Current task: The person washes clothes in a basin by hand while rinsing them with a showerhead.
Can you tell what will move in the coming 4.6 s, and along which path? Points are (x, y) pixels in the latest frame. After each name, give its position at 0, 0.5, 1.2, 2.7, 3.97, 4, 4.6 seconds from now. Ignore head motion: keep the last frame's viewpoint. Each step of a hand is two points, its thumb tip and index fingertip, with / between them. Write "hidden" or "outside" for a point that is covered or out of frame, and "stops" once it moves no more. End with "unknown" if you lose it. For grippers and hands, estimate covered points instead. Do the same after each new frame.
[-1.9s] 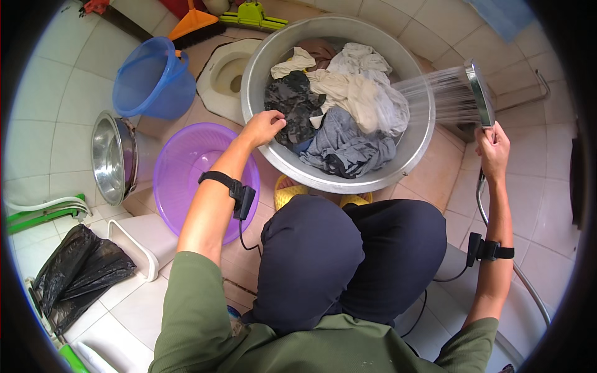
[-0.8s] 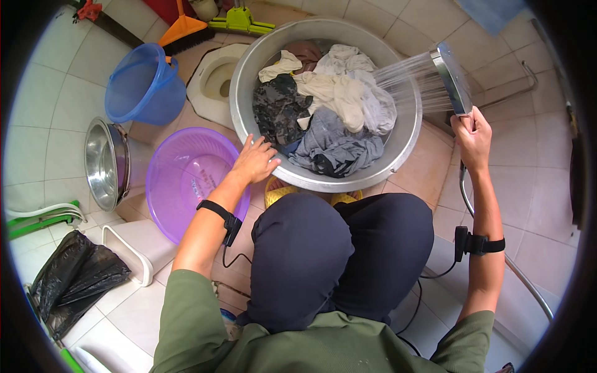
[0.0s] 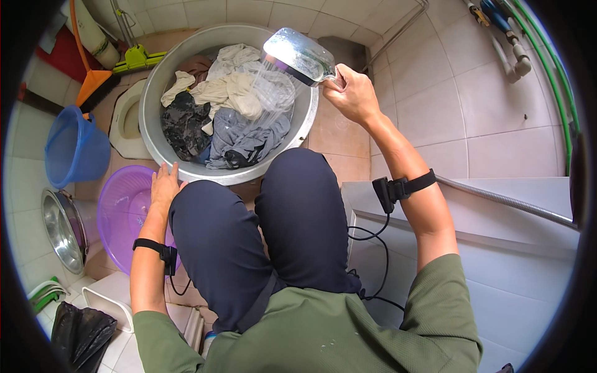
chrome showerhead: (299, 56) (320, 56) (335, 45) (328, 15) (339, 25) (340, 24) (350, 23)
black patterned garment: (185, 125) (185, 125) (185, 125) (177, 126) (176, 115) stops
dark blue garment: (204, 154) (204, 154) (204, 154) (209, 126) (192, 128) stops
left hand: (186, 183)/(174, 162) (186, 191)/(174, 164) (194, 173)/(186, 157) (202, 140)/(206, 124) (233, 146)/(237, 103) (232, 144)/(235, 102) (219, 125)/(219, 105)
right hand: (327, 83)/(345, 86) (340, 85)/(355, 89) (351, 74)/(365, 81) (343, 46)/(359, 54) (355, 50)/(369, 56) (355, 50)/(369, 55) (364, 52)/(378, 62)

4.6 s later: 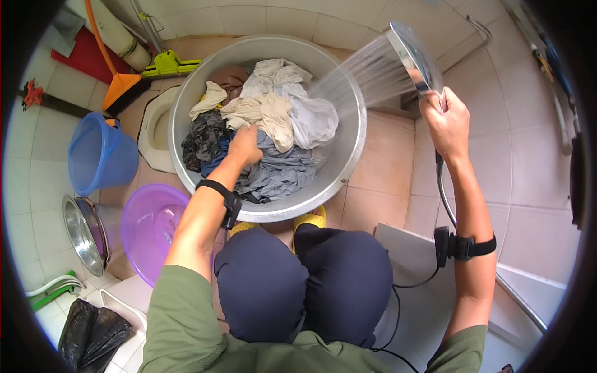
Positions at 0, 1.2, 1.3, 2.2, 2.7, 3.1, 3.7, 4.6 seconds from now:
chrome showerhead: (414, 58) (395, 46) (395, 47) (392, 60) (409, 42) (381, 49) (390, 33) (391, 15)
dark blue garment: (220, 156) (242, 151) (241, 148) (267, 144) stops
grey garment: (278, 173) (262, 171) (274, 174) (276, 170) stops
cream garment: (262, 115) (262, 115) (262, 115) (274, 118) (278, 112) (278, 109) (280, 111) (294, 104)
left hand: (254, 151)/(255, 128) (285, 169)/(301, 142) (290, 164)/(299, 138) (312, 155)/(309, 129) (317, 120)/(313, 95) (308, 137)/(311, 110) (328, 129)/(325, 103) (285, 123)/(274, 97)
right hand: (427, 99)/(442, 114) (412, 83)/(430, 98) (411, 85)/(429, 99) (409, 91)/(426, 103) (422, 78)/(437, 90) (403, 86)/(416, 91) (406, 69)/(419, 75) (403, 55)/(413, 60)

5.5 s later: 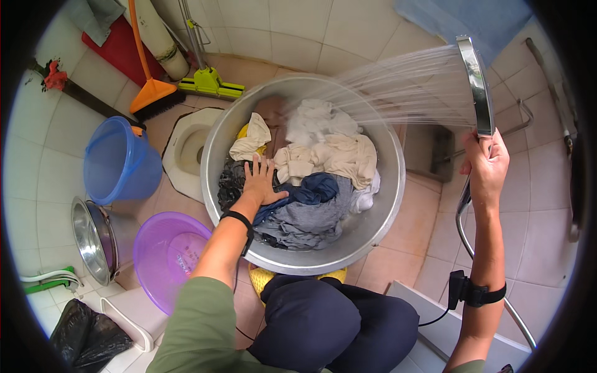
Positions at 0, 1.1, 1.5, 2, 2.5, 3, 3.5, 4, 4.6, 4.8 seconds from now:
chrome showerhead: (477, 86) (452, 77) (442, 91) (415, 101) (407, 124) (400, 130) (403, 105) (413, 117) (377, 180) (372, 177)
black patterned garment: (235, 182) (250, 178) (246, 183) stops
left hand: (286, 194)/(271, 160) (257, 211)/(246, 183) (258, 218)/(243, 189) (264, 232)/(249, 204) (262, 229)/(249, 206) (259, 251)/(249, 226) (254, 254)/(235, 228) (253, 253)/(231, 227) stops
right hand: (468, 132)/(475, 143) (453, 131)/(457, 137) (448, 151)/(463, 162) (430, 162)/(451, 169) (429, 179)/(452, 186) (424, 191)/(447, 198) (424, 171)/(439, 176) (428, 178)/(447, 187) (405, 213)/(419, 205) (401, 214)/(415, 208)

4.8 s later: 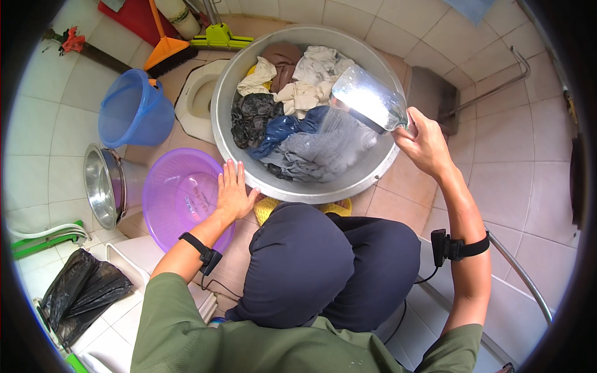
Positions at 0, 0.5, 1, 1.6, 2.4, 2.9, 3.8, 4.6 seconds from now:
chrome showerhead: (368, 98) (351, 88) (378, 91) (398, 92) (423, 81) stops
right hand: (399, 134)/(412, 129) (384, 125)/(401, 118) (404, 122)/(416, 118) (419, 125)/(430, 124) (435, 117)/(446, 122) (431, 116)/(445, 124) (428, 112)/(444, 123) (433, 114)/(446, 123)

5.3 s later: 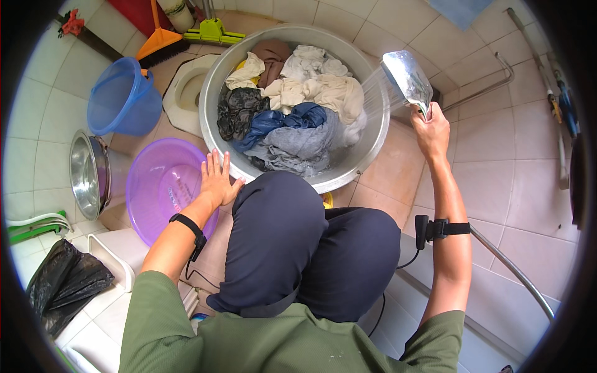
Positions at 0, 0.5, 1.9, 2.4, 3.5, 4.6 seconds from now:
chrome showerhead: (407, 78) (412, 71) (399, 68) (393, 64) (369, 54) (379, 41)
right hand: (414, 110)/(427, 118) (420, 107)/(428, 111) (406, 99)/(420, 114) (400, 96)/(414, 111) (382, 89)/(397, 101) (388, 77)/(405, 94)

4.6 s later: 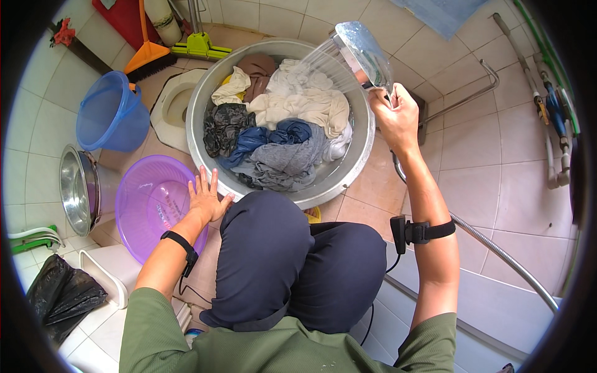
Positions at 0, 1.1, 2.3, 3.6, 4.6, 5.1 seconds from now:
chrome showerhead: (364, 56) (369, 52) (388, 24) (361, 23) (356, 23) (360, 26)
right hand: (372, 92)/(390, 108) (377, 88)/(388, 101) (389, 67)/(395, 76) (368, 67)/(378, 78) (364, 63)/(380, 81) (367, 70)/(385, 85)

